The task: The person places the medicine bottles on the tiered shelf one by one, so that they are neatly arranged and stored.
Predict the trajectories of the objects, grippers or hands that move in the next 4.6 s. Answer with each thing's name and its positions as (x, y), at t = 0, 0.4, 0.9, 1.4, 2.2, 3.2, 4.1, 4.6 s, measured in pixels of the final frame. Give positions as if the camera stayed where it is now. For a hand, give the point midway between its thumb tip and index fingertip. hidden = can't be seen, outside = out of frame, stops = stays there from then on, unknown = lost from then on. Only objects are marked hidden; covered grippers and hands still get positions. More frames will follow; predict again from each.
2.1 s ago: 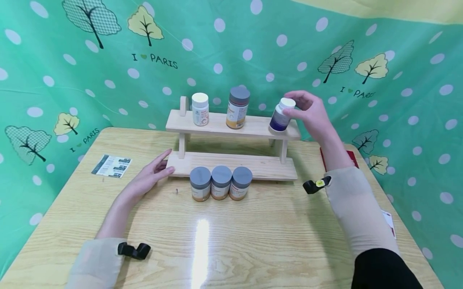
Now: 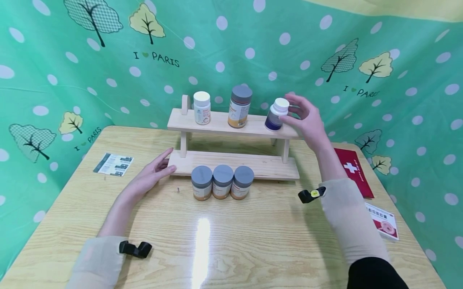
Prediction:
right hand: (281, 105) (294, 112) (290, 132) (273, 143) (250, 161) (237, 179) (237, 179) (241, 175)

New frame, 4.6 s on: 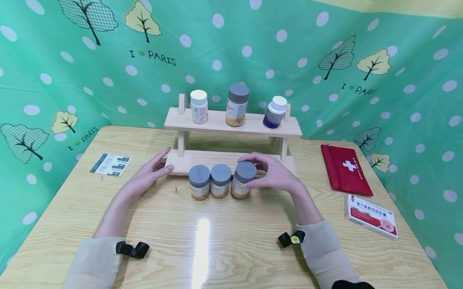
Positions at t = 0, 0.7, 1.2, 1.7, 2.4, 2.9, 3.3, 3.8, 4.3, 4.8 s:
gray-lidded jar with orange label: (243, 180) (255, 171) (262, 164) (267, 158) (270, 154) stops
right hand: (239, 174) (252, 163) (261, 156) (267, 149) (270, 143) (270, 143) (270, 143) (270, 143) (271, 142) (279, 136)

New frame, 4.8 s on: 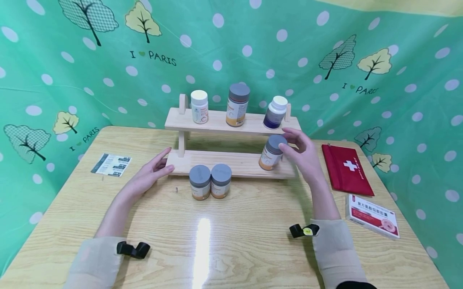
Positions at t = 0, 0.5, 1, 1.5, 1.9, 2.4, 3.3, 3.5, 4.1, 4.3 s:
right hand: (280, 136) (291, 128) (286, 121) (255, 130) (236, 141) (222, 154) (214, 171) (213, 174) stops

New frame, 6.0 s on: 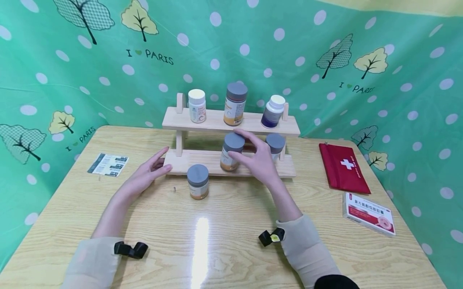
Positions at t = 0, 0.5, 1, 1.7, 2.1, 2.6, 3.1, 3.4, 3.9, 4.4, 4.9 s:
gray-lidded jar with orange label: (198, 181) (198, 181) (198, 181) (198, 181) (198, 181) (198, 181) (198, 181) (198, 181) (197, 181) (198, 174) (196, 154)
right hand: (228, 141) (229, 140) (229, 140) (231, 138) (235, 131) (206, 142) (182, 171) (182, 178) (187, 178) (187, 168) (185, 144)

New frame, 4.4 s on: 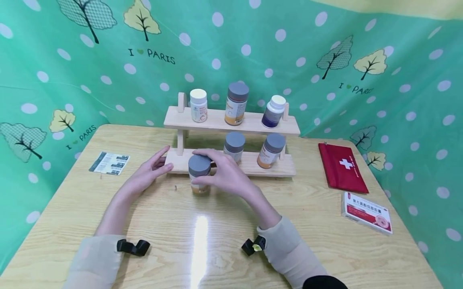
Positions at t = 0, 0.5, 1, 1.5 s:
gray-lidded jar with orange label: (200, 173) (198, 153) (196, 148) (196, 148)
right hand: (189, 167) (187, 143) (186, 137) (186, 138)

